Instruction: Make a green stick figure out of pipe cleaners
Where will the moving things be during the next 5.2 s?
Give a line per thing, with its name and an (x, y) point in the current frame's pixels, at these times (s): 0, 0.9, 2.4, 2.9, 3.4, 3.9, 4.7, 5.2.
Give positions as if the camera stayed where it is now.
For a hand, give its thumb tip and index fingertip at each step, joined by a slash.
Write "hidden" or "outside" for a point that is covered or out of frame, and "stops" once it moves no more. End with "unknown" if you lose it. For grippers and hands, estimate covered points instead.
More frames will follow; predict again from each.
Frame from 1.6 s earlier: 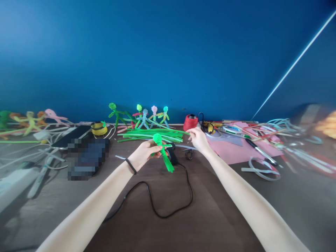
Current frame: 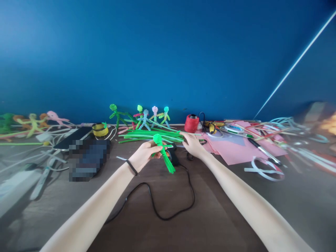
green pipe cleaner stick figure: (163, 152) (163, 152) (153, 147) (148, 139) (143, 136) (143, 135) (153, 140) (162, 149)
green pipe cleaner: hidden hidden (170, 113) (171, 132) (172, 137) (177, 136) (183, 147) (188, 160)
left hand: (165, 148)/(164, 147) (165, 148)/(165, 147) (155, 140)/(153, 140) (144, 141)/(146, 132) (139, 136)/(142, 129) (141, 141)/(141, 131) (152, 137)/(153, 133) (163, 143)/(162, 140)
right hand: (185, 142)/(180, 134) (186, 144)/(179, 139) (186, 123)/(183, 122) (185, 136)/(187, 139) (186, 139)/(190, 141) (191, 138)/(193, 139) (186, 145)/(183, 147) (164, 150)/(166, 145)

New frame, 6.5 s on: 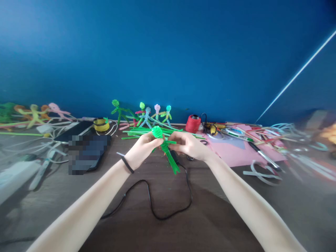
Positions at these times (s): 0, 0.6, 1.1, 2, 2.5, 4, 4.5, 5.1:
green pipe cleaner stick figure: (165, 148) (166, 158) (166, 159) (164, 150) (161, 148) (164, 150) (161, 148) (162, 154)
green pipe cleaner: (175, 143) (190, 146) (205, 145) (196, 147) (185, 143) (192, 151) (188, 147) (172, 145)
left hand: (164, 140)/(165, 140) (169, 151)/(170, 150) (166, 152)/(164, 154) (163, 142)/(161, 147) (160, 138)/(160, 139) (164, 144)/(162, 145) (160, 140)/(158, 145) (163, 145)/(162, 147)
right hand: (169, 149)/(170, 146) (171, 146)/(169, 148) (171, 146)/(169, 150) (165, 148)/(164, 151) (169, 143)/(168, 144) (169, 142)/(166, 144) (169, 143)/(167, 144) (169, 148)/(170, 149)

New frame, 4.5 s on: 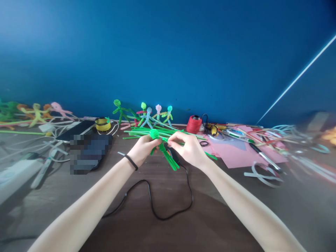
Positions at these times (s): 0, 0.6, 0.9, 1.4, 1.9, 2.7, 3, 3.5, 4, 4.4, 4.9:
green pipe cleaner stick figure: (163, 148) (163, 154) (164, 160) (162, 154) (161, 155) (161, 157) (162, 157) (159, 154) (160, 160) (159, 158) (158, 153)
green pipe cleaner: (190, 148) (174, 145) (207, 145) (200, 152) (171, 146) (197, 148) (200, 150) (197, 152) (172, 153) (195, 149) (200, 152)
left hand: (162, 140)/(159, 146) (165, 145)/(163, 147) (169, 153)/(167, 155) (163, 146)/(160, 151) (163, 146)/(162, 147) (165, 151)/(165, 152) (169, 151)/(168, 153) (165, 146)/(164, 148) (169, 155)/(169, 156) (166, 153)/(167, 155) (165, 146)/(163, 146)
right hand: (171, 143)/(169, 145) (170, 148)/(171, 149) (173, 146)/(170, 148) (170, 149)/(170, 152) (170, 152)/(170, 151) (175, 146)/(175, 150) (176, 144)/(177, 148) (171, 152)/(172, 155) (172, 154)/(172, 155) (173, 149)/(173, 151) (174, 154)/(172, 156)

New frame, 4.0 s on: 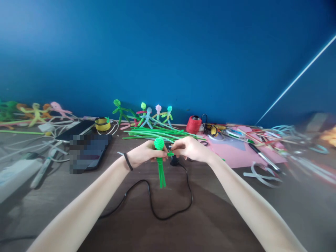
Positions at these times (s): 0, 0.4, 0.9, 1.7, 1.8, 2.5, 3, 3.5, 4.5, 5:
green pipe cleaner stick figure: (160, 160) (158, 158) (158, 153) (157, 156) (158, 153) (159, 160) (158, 160) (158, 155) (158, 160) (158, 151)
green pipe cleaner: (172, 153) (195, 149) (199, 152) (196, 150) (197, 152) (203, 157) (182, 146) (195, 152) (192, 149) (194, 152)
left hand: (168, 155)/(168, 156) (166, 153)/(167, 155) (165, 146)/(163, 146) (165, 150)/(165, 152) (165, 146)/(163, 148) (168, 154)/(167, 155) (167, 154)/(167, 155) (165, 147)/(164, 149) (166, 154)/(167, 156) (164, 142)/(162, 144)
right hand: (172, 154)/(172, 155) (173, 149)/(173, 151) (173, 154)/(171, 156) (173, 150)/(173, 152) (173, 149)/(173, 152) (174, 153)/(173, 152) (175, 147)/(174, 151) (173, 152)/(170, 155) (174, 149)/(172, 151) (171, 150)/(169, 151)

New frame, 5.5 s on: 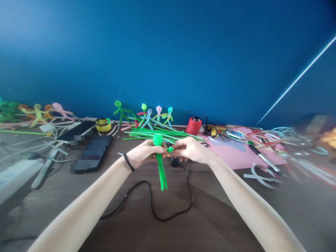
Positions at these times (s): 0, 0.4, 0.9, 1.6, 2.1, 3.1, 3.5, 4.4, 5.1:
green pipe cleaner stick figure: (160, 158) (160, 165) (161, 160) (161, 153) (162, 153) (159, 161) (161, 159) (165, 158) (164, 162)
green pipe cleaner: (171, 149) (192, 151) (199, 148) (194, 155) (190, 162) (171, 153) (189, 166) (176, 150) (190, 162)
left hand: (168, 151)/(167, 152) (169, 161)/(170, 164) (168, 154)/(169, 158) (166, 144)/(165, 147) (167, 144)/(165, 146) (168, 155)/(166, 157) (167, 152)/(167, 152) (170, 150)/(166, 152) (171, 153)/(172, 156)
right hand: (171, 155)/(171, 156) (174, 156)/(169, 157) (173, 151)/(171, 154) (171, 149)/(170, 150) (169, 152)/(171, 153) (169, 162)/(170, 157) (169, 157)/(171, 157) (171, 157)/(173, 155) (176, 162)/(174, 163)

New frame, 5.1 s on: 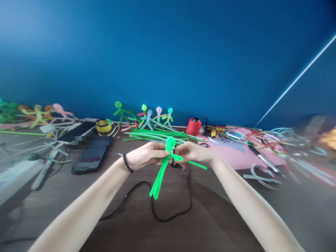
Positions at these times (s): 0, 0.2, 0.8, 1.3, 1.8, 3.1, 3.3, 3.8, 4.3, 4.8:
green pipe cleaner stick figure: (165, 162) (165, 163) (168, 160) (168, 156) (163, 152) (164, 164) (164, 162) (163, 157) (162, 154) (161, 152)
green pipe cleaner: (190, 162) (177, 160) (184, 147) (173, 145) (170, 141) (195, 163) (190, 156) (173, 146) (168, 145) (170, 142)
left hand: (172, 153)/(173, 157) (173, 156)/(173, 159) (173, 153)/(173, 156) (172, 148)/(170, 151) (166, 142)/(167, 144) (172, 157)/(173, 161) (172, 156)/(173, 159) (169, 150)/(169, 155) (167, 145)/(165, 150) (167, 143)/(167, 146)
right hand: (177, 162)/(175, 163) (176, 160)/(173, 158) (177, 149)/(178, 150) (175, 146)/(175, 148) (171, 148)/(172, 149) (173, 157)/(169, 155) (172, 156)/(174, 154) (176, 143)/(171, 142) (170, 153)/(172, 150) (167, 152)/(169, 153)

